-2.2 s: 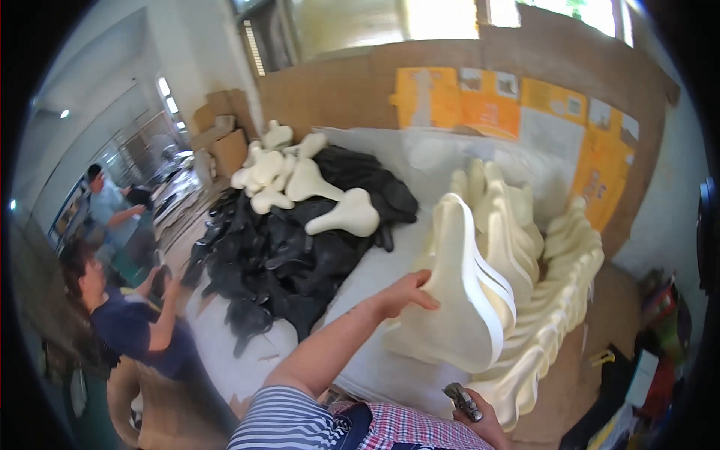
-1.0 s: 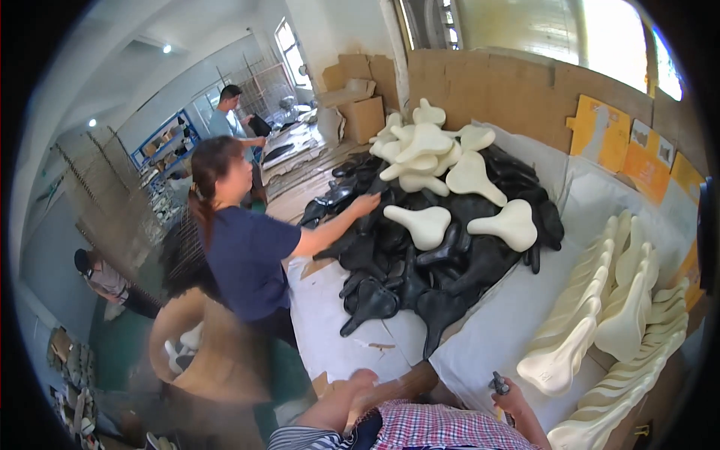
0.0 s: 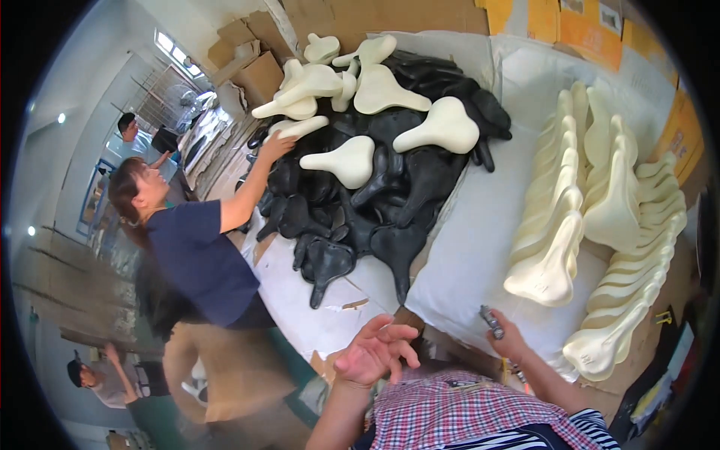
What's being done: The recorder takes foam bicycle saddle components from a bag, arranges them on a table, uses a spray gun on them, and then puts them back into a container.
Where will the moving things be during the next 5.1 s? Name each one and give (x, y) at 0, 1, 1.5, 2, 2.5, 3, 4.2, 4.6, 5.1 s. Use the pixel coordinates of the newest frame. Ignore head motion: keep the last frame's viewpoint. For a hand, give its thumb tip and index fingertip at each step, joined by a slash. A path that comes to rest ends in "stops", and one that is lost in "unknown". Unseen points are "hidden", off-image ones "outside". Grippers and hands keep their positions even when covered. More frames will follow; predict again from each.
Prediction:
metal spray gun: (492, 322) (611, 384) (662, 360) (669, 356) (669, 347) (640, 364) (670, 317) (684, 316) (661, 333)
bunch of cream foam saddles: (615, 202) (615, 202) (608, 202) (587, 136) (623, 193) (596, 82) hidden hidden hidden
bunch of cream foam saddles: hidden hidden hidden hidden (653, 163) (653, 163) (587, 150) (596, 153) (608, 148)
left hand: (328, 355)/(380, 305) (591, 202)/(589, 182) (587, 209)/(585, 193) (559, 121)/(554, 126) (602, 175)/(599, 175) (558, 89)/(560, 88) (572, 151)/(566, 142) (581, 147)/(573, 130) (595, 137)/(595, 136)
right hand: (490, 337)/(493, 313) (595, 396)/(613, 368) (649, 374)/(667, 348) (651, 370)/(671, 344) (656, 355)/(671, 331) (628, 375)/(643, 351) (659, 331)/(670, 305) (671, 333)/(684, 300) (651, 342)/(663, 323)

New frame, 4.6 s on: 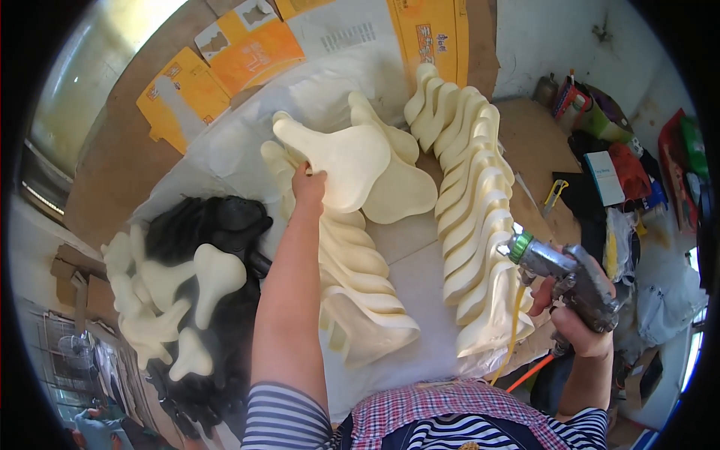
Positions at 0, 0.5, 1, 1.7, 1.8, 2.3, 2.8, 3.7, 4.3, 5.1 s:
metal spray gun: (568, 276) (551, 283) (453, 311) (411, 381) (402, 392) (398, 393) (357, 413) (393, 414) outside (518, 388)
bunch of cream foam saddles: (341, 161) (347, 145) (378, 182) (133, 342) (133, 342) (133, 342) (133, 342) (133, 342) hidden hidden
bunch of cream foam saddles: (371, 328) (371, 328) (371, 328) (371, 328) (371, 328) (371, 328) (371, 328) (371, 328) (358, 313) (330, 306)
left hand: (323, 172)/(307, 161) (323, 154)/(326, 148) (348, 198)/(349, 189) (342, 386)/(336, 380) (359, 385)/(350, 381) (366, 393)/(355, 395) (378, 403)/(369, 398) (332, 441)/(325, 435) (358, 337)/(336, 317) (325, 338)/(321, 323)
right hand: (554, 322)/(554, 251) (541, 312)/(547, 265) (452, 332)/(446, 299) (423, 400)/(396, 376) (416, 409)/(389, 390) (408, 408)/(387, 390) (367, 426)/(348, 410) (402, 428)/(382, 408) outside/(516, 447) (506, 412)/(505, 378)

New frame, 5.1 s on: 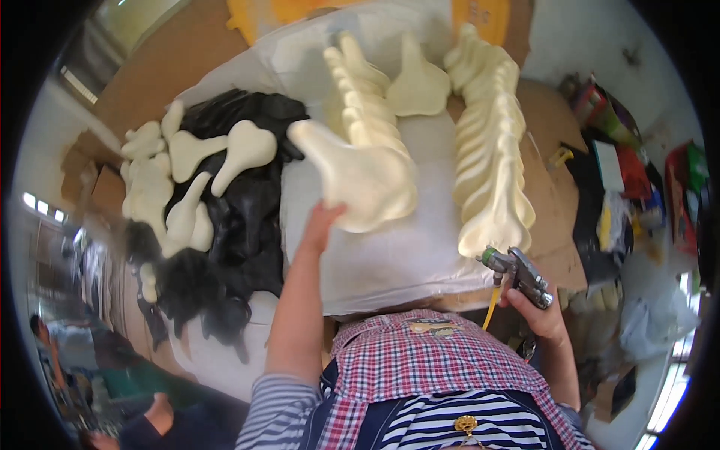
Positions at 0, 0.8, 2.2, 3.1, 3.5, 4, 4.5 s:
metal spray gun: (519, 274) (420, 268) (476, 237) (507, 242) (546, 170) (540, 172) (538, 159)
bunch of cream foam saddles: (358, 180) (99, 180) hidden hidden hidden hidden hidden
bunch of cream foam saddles: hidden (367, 183) (288, 227) (353, 119) (190, 59) hidden hidden
cream foam saddle: (419, 84) (419, 84) (419, 84) (419, 84) (419, 84) (430, 90) (438, 74)
left hand: (341, 217)/(340, 207) (173, 220)/(169, 208) (290, 259)/(288, 253) (312, 152)/(312, 148) (332, 76)/(329, 69) (399, 97)/(392, 96) (407, 76)/(405, 75)
right hand: (506, 300)/(507, 265) (420, 289)/(412, 257) (465, 256)/(466, 225) (495, 259)/(500, 228) (534, 187)/(542, 164) (529, 183)/(537, 165) (521, 169)/(526, 154)

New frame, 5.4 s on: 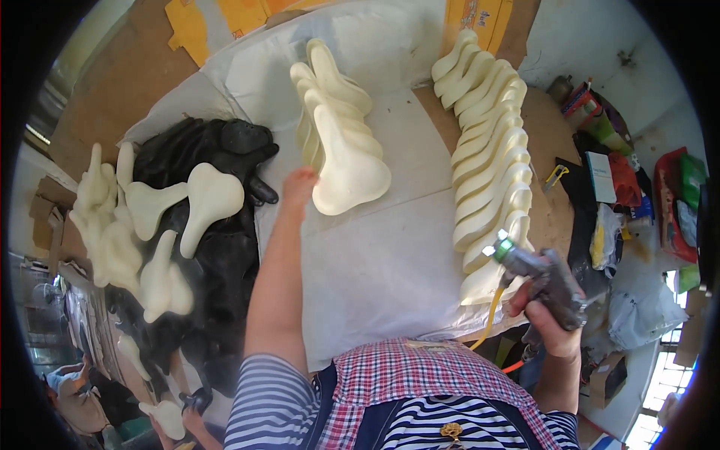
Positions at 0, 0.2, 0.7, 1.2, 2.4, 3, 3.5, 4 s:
metal spray gun: (541, 278) (514, 297) (521, 262) (504, 260) (491, 210) (489, 201) (493, 191) (474, 201)
bunch of cream foam saddles: (348, 172) (358, 174) (310, 157) (298, 141) hidden hidden hidden hidden
bunch of cream foam saddles: hidden hidden (342, 106) (342, 106) (320, 108) (278, 130) (342, 96) (155, 93)
left hand: (315, 174)/(311, 166) (334, 183)/(327, 179) (297, 171)/(294, 163) (272, 164)/(268, 159) (301, 132)/(293, 120) (290, 159)/(277, 147) (334, 121)/(326, 103) (163, 132)/(167, 131)
right hand: (525, 310)/(533, 256) (503, 321)/(505, 277) (511, 289)/(516, 243) (494, 282)/(497, 243) (478, 236)/(481, 196) (480, 221)/(487, 183) (480, 211)/(486, 179) (463, 222)/(469, 188)

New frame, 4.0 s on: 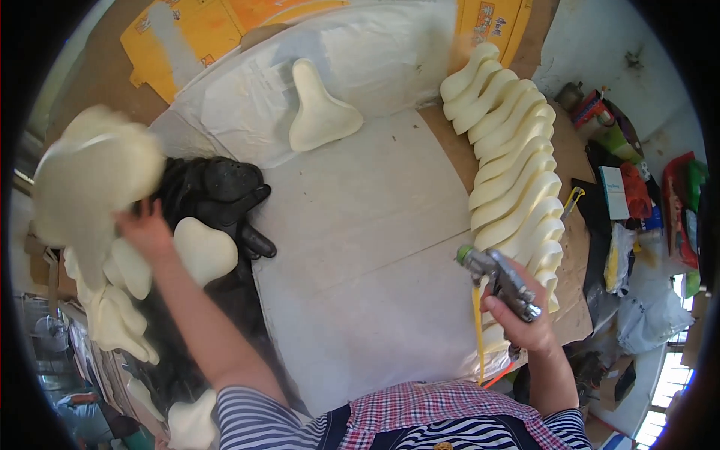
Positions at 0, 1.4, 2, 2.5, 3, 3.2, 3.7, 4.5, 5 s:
metal spray gun: (501, 279) outside outside (606, 436) (588, 441) (589, 442) (598, 435) (594, 398) (493, 412)
bunch of cream foam saddles: (514, 334) (514, 334) (512, 324) (526, 321) (419, 352) (145, 445) hidden hidden hidden
cream foam saddle: hidden hidden hidden hidden (563, 360) (563, 360) (540, 312) (535, 276) (214, 370)
left hand: (126, 204)/(132, 195) (337, 269)/(339, 252) (479, 316)/(474, 293) (478, 320)/(476, 294) (346, 358)/(345, 330) (215, 353)/(208, 324) (469, 268)/(464, 252) (486, 263)/(487, 247) (244, 430)/(227, 416)
right hand: (488, 306)/(495, 262) outside/(538, 437) outside (582, 431)/(593, 406) (567, 434)/(579, 407) (572, 434)/(585, 407) (576, 430)/(588, 404) (573, 393)/(577, 373) (488, 400)/(478, 377)

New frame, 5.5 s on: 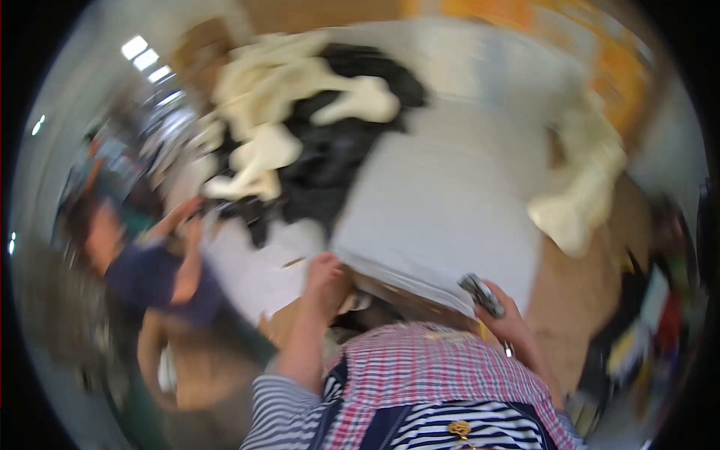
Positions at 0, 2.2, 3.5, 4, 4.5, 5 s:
metal spray gun: (481, 296) (520, 279) (556, 270) stops
cream foam saddle: (566, 216) (310, 108) hidden hidden hidden hidden
nested row of cream foam saddles: (591, 152) (591, 152) (578, 148) (567, 146) (459, 136) (461, 156)
left hand: (334, 257)/(332, 254) (308, 172)/(301, 161) (597, 176)/(583, 149) (587, 173)/(576, 148) (485, 162)/(462, 134) (385, 128)/(381, 107)
right hand: (478, 311)/(480, 283) (505, 296)/(513, 270) (576, 117)/(581, 94) (572, 109)/(577, 87) (463, 89)/(474, 76) (486, 120)/(493, 116)

